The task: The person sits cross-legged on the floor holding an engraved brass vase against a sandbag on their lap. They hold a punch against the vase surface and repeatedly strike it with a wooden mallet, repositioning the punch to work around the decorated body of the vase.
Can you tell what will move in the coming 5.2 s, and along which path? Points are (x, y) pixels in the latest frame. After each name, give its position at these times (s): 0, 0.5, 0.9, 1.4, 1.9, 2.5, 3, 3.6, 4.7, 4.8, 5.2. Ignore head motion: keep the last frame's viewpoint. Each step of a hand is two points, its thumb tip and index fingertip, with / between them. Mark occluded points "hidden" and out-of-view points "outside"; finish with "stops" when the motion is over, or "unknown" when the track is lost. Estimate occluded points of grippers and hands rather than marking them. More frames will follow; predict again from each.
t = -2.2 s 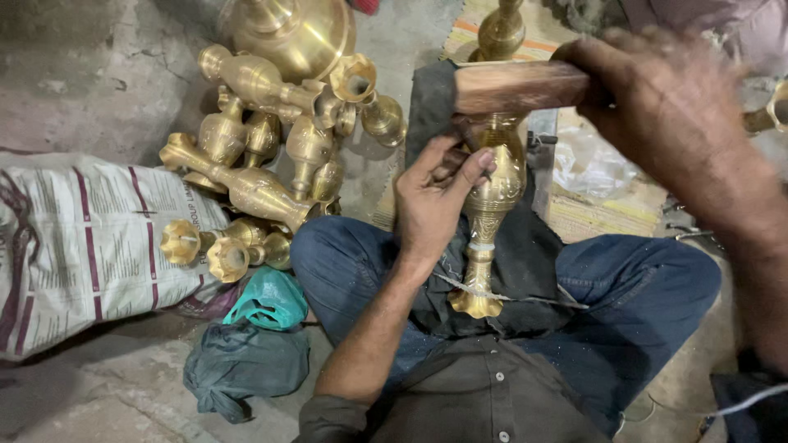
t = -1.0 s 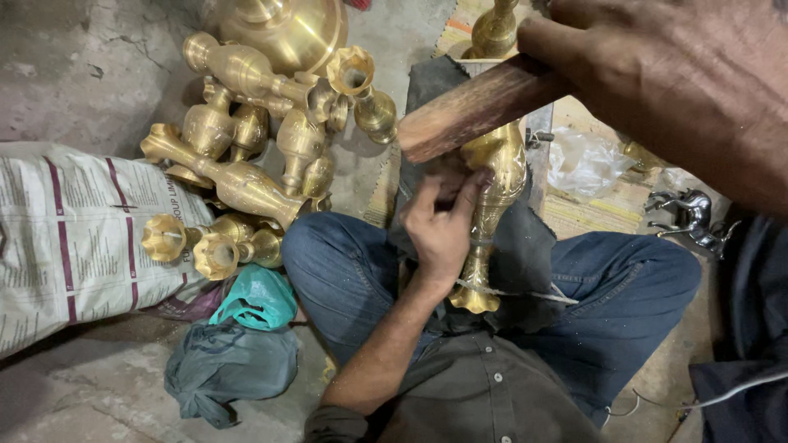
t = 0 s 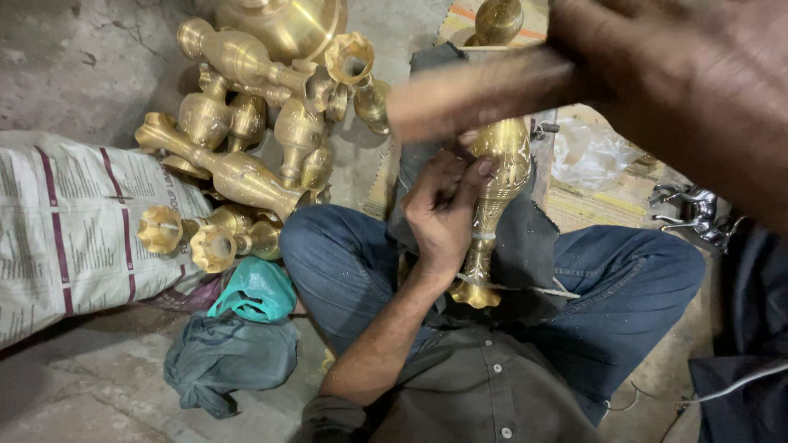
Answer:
wooden block mallet: (499, 90) (510, 99) (515, 71) (532, 104) (526, 103) (532, 113) (534, 117) (550, 129) (541, 135) (540, 137) (533, 110)
small metal punch: (461, 153) (465, 160) (467, 150) (469, 162) (470, 161) hidden hidden hidden hidden hidden (473, 170)
left hand: (482, 167)/(468, 157) (486, 170)/(473, 163) (488, 171)/(475, 145) (490, 172)/(476, 149) (488, 173)/(474, 157) (492, 174)/(480, 152) (495, 175)/(485, 160) (495, 177)/(488, 163) (492, 190)/(482, 176) (493, 189)/(487, 179) (492, 186)/(481, 174)
right hand: (569, 87)/(568, 36) (573, 75)/(577, 45) (575, 92)/(571, 47) (606, 81)/(592, 51) (585, 95)/(591, 60) (608, 98)/(596, 71) (598, 105)/(594, 69) (614, 112)/(607, 76) (609, 126)/(599, 88) (610, 120)/(602, 84) (606, 125)/(603, 78)

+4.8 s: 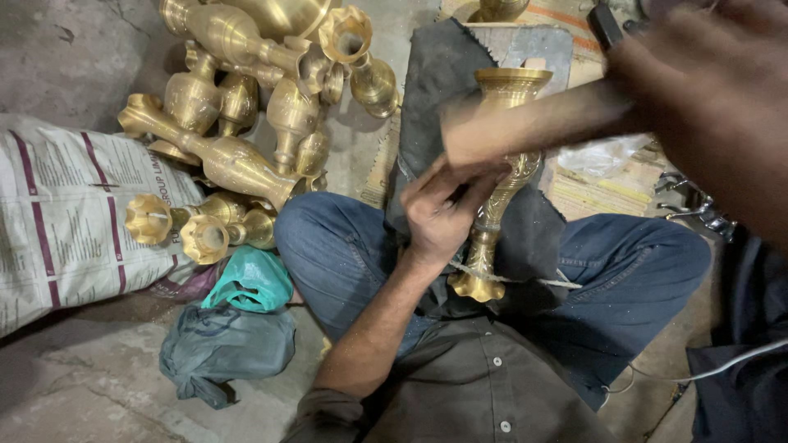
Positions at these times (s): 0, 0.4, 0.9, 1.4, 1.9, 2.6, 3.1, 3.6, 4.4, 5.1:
wooden block mallet: (548, 122) (542, 93) (530, 120) (536, 125) (540, 103) (546, 115) (546, 128) (557, 123) (551, 146) (547, 109)
left hand: (496, 177)/(490, 166) (495, 173)/(485, 161) (492, 171)/(484, 154) (483, 173)/(483, 161) (495, 174)/(488, 160) (494, 174)/(485, 156) (487, 177)/(486, 160) (485, 178)/(478, 153) (474, 181)/(476, 165) (479, 170)/(469, 157)
right hand: (623, 105)/(617, 65) (620, 109)/(620, 59) (631, 99)/(620, 71) (635, 111)/(617, 72) (621, 108)/(607, 61) (625, 106)/(612, 66) (625, 114)/(617, 82) (632, 124)/(631, 92) (648, 121)/(626, 80) (619, 90)/(622, 61)

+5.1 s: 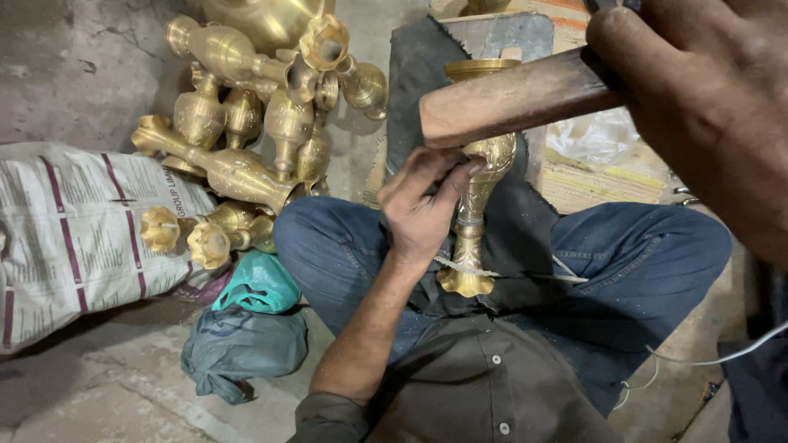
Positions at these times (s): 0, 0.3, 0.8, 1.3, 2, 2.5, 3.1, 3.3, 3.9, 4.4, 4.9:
wooden block mallet: (529, 96) (557, 83) (609, 53) (539, 108) (527, 126) (554, 101) (513, 103) (529, 100) (529, 108) (561, 42) outside
small metal punch: hidden (452, 162) (451, 160) hidden hidden (460, 169) (391, 127) (404, 122) (487, 101) stops
engraved brass vase: (481, 178) (481, 178) (481, 178) (481, 178) (481, 178) (481, 178) (471, 166) (476, 164) (480, 164) (474, 169) (474, 169)
left hand: (473, 164)/(460, 152) (472, 171)/(455, 150) (469, 172)/(455, 144) (469, 170)/(455, 156) (464, 170)/(460, 152) (463, 174)/(459, 158) (403, 129)/(389, 95) (417, 132)/(405, 98) (494, 132)/(485, 87) (486, 136)/(472, 102) (487, 141)/(479, 98)
right hand: (603, 70)/(601, 39) (585, 101)/(592, 58) (620, 105)/(615, 76) (604, 112)/(608, 85) (607, 104)/(612, 81) (588, 100)/(602, 63) (487, 186)/(532, 107) (488, 185)/(539, 105) (501, 190)/(527, 119) (585, 74)/(600, 27) (610, 73)/(626, 37)

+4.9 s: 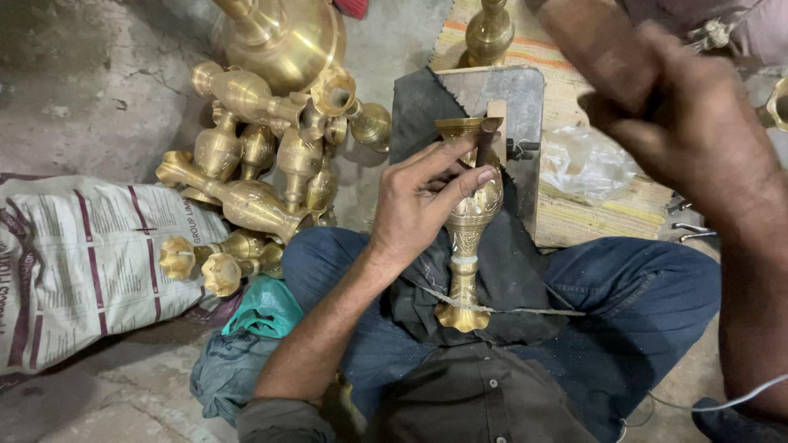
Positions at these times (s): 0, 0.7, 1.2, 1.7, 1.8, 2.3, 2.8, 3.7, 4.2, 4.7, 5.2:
wooden block mallet: (606, 52) (668, 49) (556, 80) (554, 107) (584, 59) (564, 71) (605, 58) (651, 47) (546, 100) (559, 89) (548, 97)
right hand: (601, 118)/(615, 87) (597, 91)/(629, 48) (601, 115)/(612, 74) (603, 115)/(625, 86) (605, 105)/(634, 75) (578, 113)/(597, 56) (586, 115)/(597, 84) (594, 94)/(607, 95) (582, 121)/(598, 71) (601, 110)/(616, 64) (589, 120)/(598, 64)

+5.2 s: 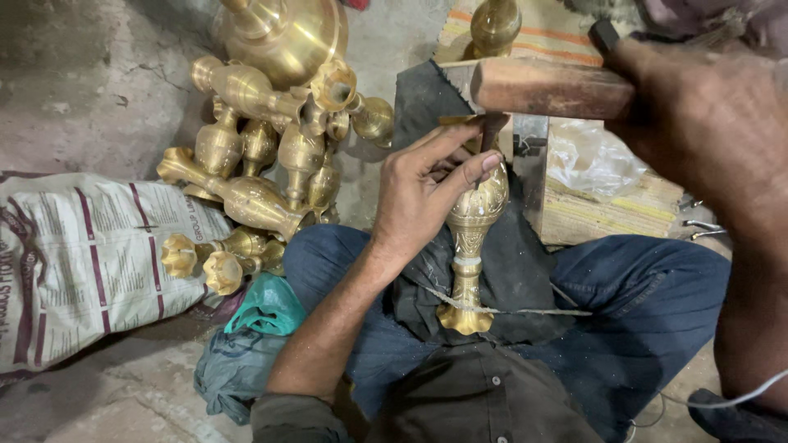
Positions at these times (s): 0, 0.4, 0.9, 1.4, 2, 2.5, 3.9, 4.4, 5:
wooden block mallet: (557, 90) (549, 68) (513, 110) (536, 91) (588, 110) (645, 106) (773, 52) (707, 67) (765, 15)
small metal punch: (489, 135) (400, 126) (394, 193) (449, 160) (514, 148) (514, 151) (522, 147) (529, 145) (516, 149)
engraved brass vase: (475, 203) (475, 203) (482, 191) (488, 183) (480, 210) stops
left hand: (490, 164)/(483, 127) (420, 142)/(413, 108) (397, 193)/(388, 169) (464, 180)/(452, 139) (507, 175)/(505, 137) (512, 174)/(508, 137) (518, 174)/(518, 138) (516, 176)/(524, 135) (511, 181)/(511, 143)
right hand: (599, 113)/(609, 55) (543, 147)/(572, 49) (507, 196)/(530, 72) (523, 182)/(538, 55) (596, 151)/(624, 100) (636, 133)/(682, 101) (686, 109)/(713, 79) (719, 108)/(744, 91) (718, 90)/(735, 77)

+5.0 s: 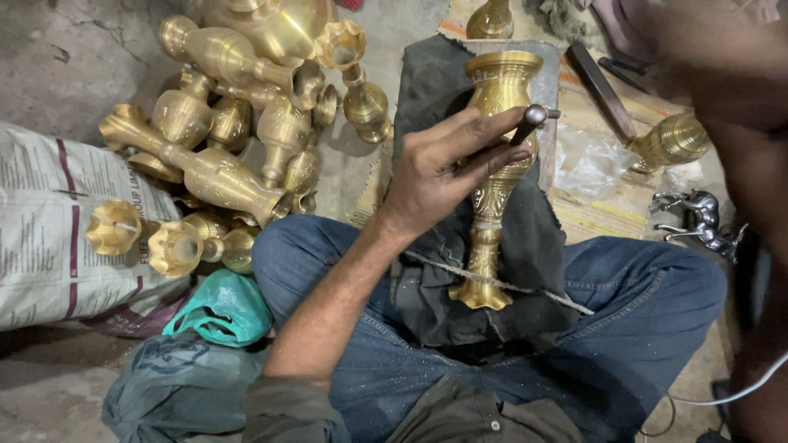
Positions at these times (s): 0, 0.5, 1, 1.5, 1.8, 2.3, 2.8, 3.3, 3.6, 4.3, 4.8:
wooden block mallet: (720, 37) (666, 77) (701, 46) (624, 97) (626, 98) (618, 89) (612, 95) (631, 94) (624, 89) (622, 96) (532, 93)
small metal punch: (524, 128) (528, 124) (527, 124) (521, 132) (518, 135) (513, 135) (512, 138) (516, 135) (515, 138) (512, 149) (438, 109)
left hand: (515, 164)/(522, 118) (517, 162)/(526, 110) (513, 161)/(521, 116) (515, 155)/(521, 114) (514, 160)/(519, 122) (510, 160)/(510, 115) (512, 161)/(515, 127) (508, 163)/(517, 124) (505, 167)/(509, 124) (495, 170)/(505, 140) (457, 129)/(449, 92)
right hand: (686, 99)/(696, 91) (686, 108)/(705, 58) (683, 110)/(702, 66) (662, 104)/(676, 62) (649, 98)/(658, 49) (672, 82)/(677, 49) (662, 89)/(673, 53) (645, 94)/(656, 54) (643, 97)/(652, 53) (643, 113)/(656, 91) (518, 183)/(542, 47)

